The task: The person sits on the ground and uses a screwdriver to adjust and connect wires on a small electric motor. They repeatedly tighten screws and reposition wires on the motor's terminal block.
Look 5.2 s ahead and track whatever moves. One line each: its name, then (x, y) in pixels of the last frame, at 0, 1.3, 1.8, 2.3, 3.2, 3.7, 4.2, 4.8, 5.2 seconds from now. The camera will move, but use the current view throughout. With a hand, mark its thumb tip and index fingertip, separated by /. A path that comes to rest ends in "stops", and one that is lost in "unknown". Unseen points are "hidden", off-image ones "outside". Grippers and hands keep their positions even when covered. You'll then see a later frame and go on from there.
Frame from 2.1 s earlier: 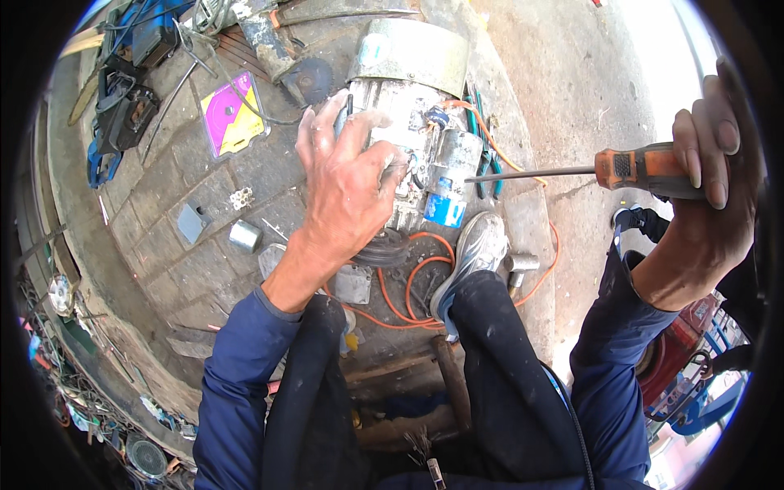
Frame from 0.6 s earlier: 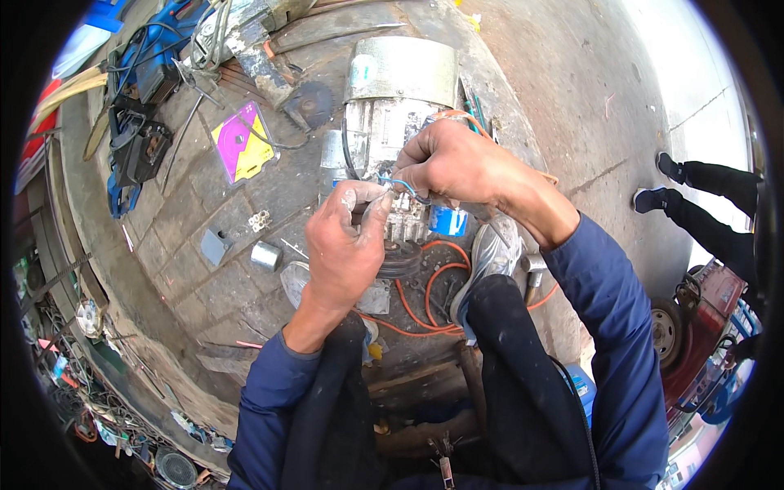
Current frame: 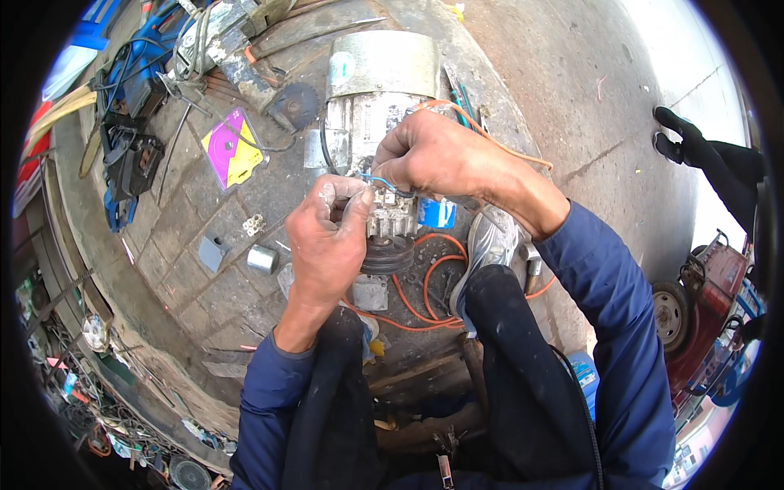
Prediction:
orange and black screwdriver: hidden hidden hidden hidden hidden hidden hidden (482, 166) (519, 122)
thin blue wire: (381, 181) (391, 165) (398, 161) hidden hidden hidden hidden hidden hidden
left hand: (367, 194)/(363, 194) (373, 180)/(370, 170) (380, 170)/(379, 150) (369, 165)/(387, 144) (377, 150)/(376, 141) (383, 152)/(375, 131) (391, 163)/(385, 148) (388, 171)/(382, 156) (383, 170)/(377, 152)
right hand: (393, 175)/(390, 182) (399, 177)/(398, 174) (417, 161)/(409, 159) (413, 155)/(412, 155) (418, 153)/(419, 153) (417, 153)/(418, 152) (420, 150)/(416, 148) (411, 119)/(424, 124) (534, 49)/(535, 53)

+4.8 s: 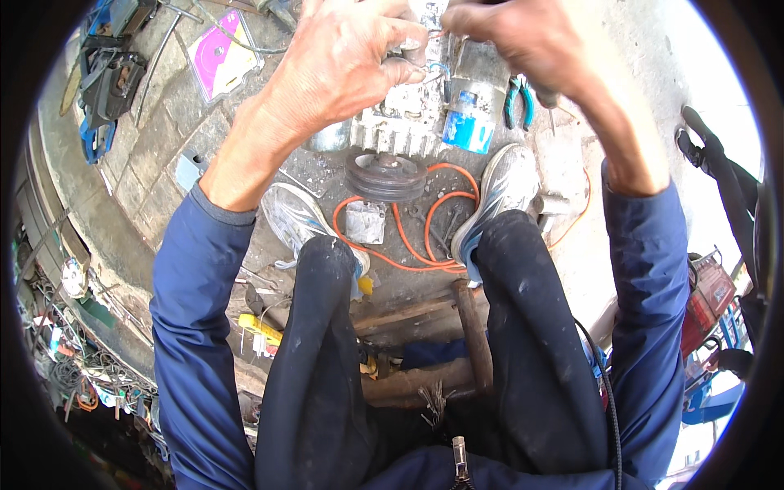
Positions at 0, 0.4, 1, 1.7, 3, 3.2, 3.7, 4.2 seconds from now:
orange and black screwdriver: (541, 88) (576, 59) (597, 62) (623, 45) (560, 79) (551, 93) (573, 49) (550, 62)
left hand: (414, 76)/(409, 56) (406, 75)/(402, 52) (398, 78)/(399, 58) (403, 78)/(404, 65) (409, 63)/(413, 47) (413, 59)/(418, 34) (420, 61)/(430, 32) (416, 62)/(424, 39)
right hand: (461, 12)/(474, 24) outside (617, 41)/(628, 42) unknown

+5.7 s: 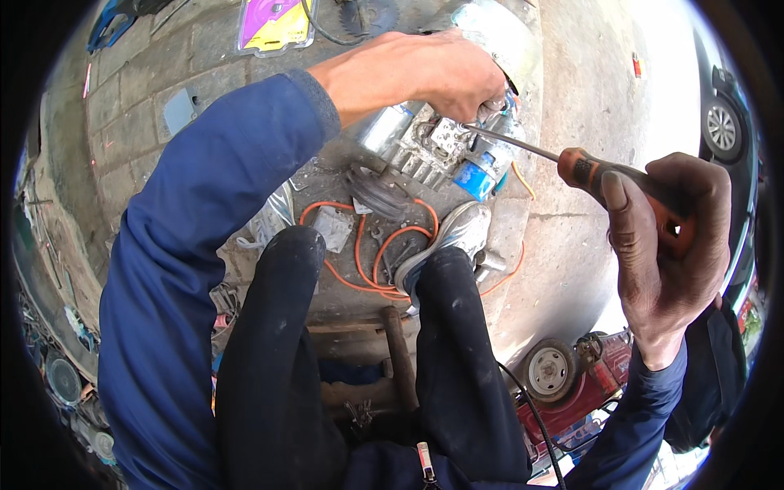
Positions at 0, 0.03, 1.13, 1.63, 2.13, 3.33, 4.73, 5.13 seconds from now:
left hand: (463, 111)/(469, 108) (462, 110)/(469, 107) (452, 104)/(460, 104) stops
right hand: (603, 197)/(653, 153) (601, 198)/(653, 150) (619, 192)/(654, 129) (599, 199)/(654, 115) (604, 189)/(650, 124) (598, 205)/(654, 133) (592, 209)/(646, 144) (583, 197)/(637, 142)

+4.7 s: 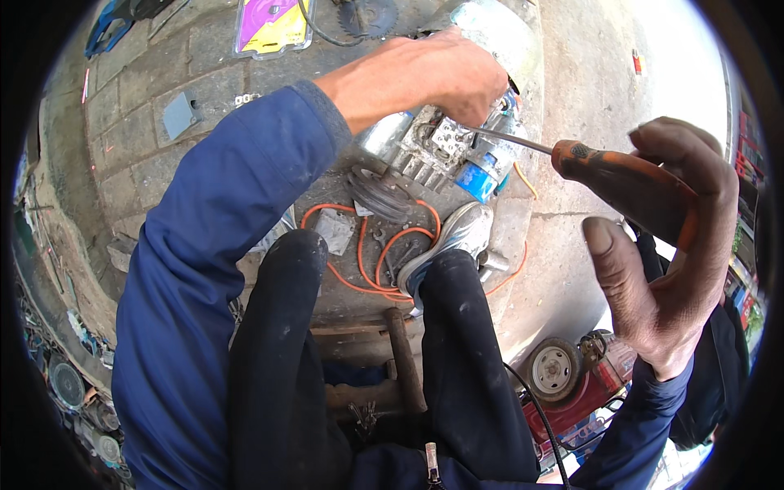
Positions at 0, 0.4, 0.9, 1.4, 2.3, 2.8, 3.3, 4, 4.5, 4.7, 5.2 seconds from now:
orange and black screwdriver: (571, 159) (570, 164) (574, 169) (587, 158) (604, 214) (603, 210) (595, 208) (593, 200) (633, 170) (673, 202) (595, 179)
left hand: (462, 104)/(461, 103) (460, 103)/(465, 102) (458, 104)/(464, 105) (458, 102)/(463, 100) (439, 150)/(450, 137) (454, 106)/(468, 100) (450, 109)/(464, 102) unknown
right hand: (599, 214)/(653, 149) (590, 202)/(645, 147) (590, 207)/(650, 153) (600, 198)/(650, 154) (626, 257)/(664, 238) (622, 254)/(661, 234) (610, 254)/(654, 236) (612, 239)/(656, 223) (714, 282)/(638, 228) (704, 229)/(629, 192) (597, 221)/(628, 179)

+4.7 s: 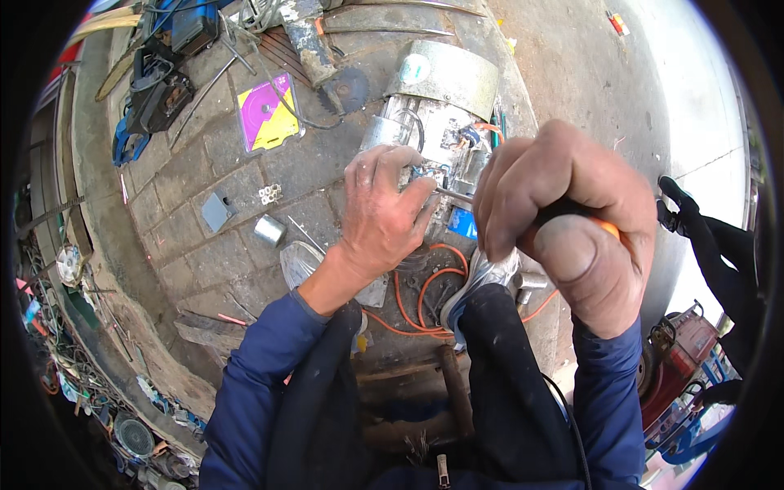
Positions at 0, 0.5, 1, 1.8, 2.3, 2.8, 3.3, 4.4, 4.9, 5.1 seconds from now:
orange and black screwdriver: (539, 218) (494, 211) (490, 201) (539, 213) (526, 206) (536, 202) (477, 205) (591, 225) (610, 213) (619, 213)
right hand: (545, 249)/(509, 219) (523, 243)/(521, 198) (502, 258)/(503, 197) (497, 266)/(506, 194) (501, 262)/(510, 198) (516, 252)/(511, 195) (522, 233)/(518, 188) (710, 249)/(672, 173) (737, 229)/(703, 219) (734, 228)/(702, 214)

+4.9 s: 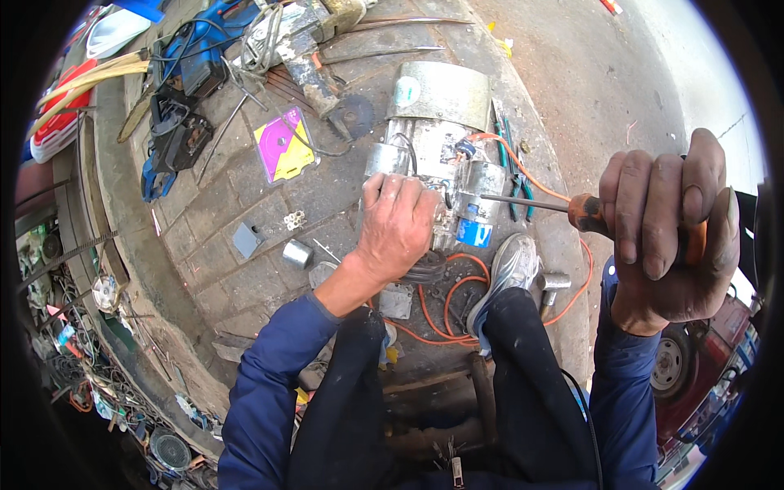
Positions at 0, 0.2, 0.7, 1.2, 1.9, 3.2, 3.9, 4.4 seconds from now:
orange and black screwdriver: (584, 212) (595, 211) (599, 208) (490, 282) (490, 281) hidden hidden hidden
left hand: (435, 208)/(435, 201) (435, 208)/(437, 199) (428, 209)/(433, 198) (443, 254)/(456, 259) (443, 247)/(458, 256) (409, 227)/(418, 235) (420, 221)/(427, 227) (413, 219)/(420, 224)
right hand: (732, 209)/(691, 204) (730, 207)/(692, 198) (704, 173)/(666, 176) (463, 267)/(462, 254) (462, 265)/(460, 255) (450, 191)/(452, 182) (451, 209)/(448, 201) (447, 202)/(445, 193)

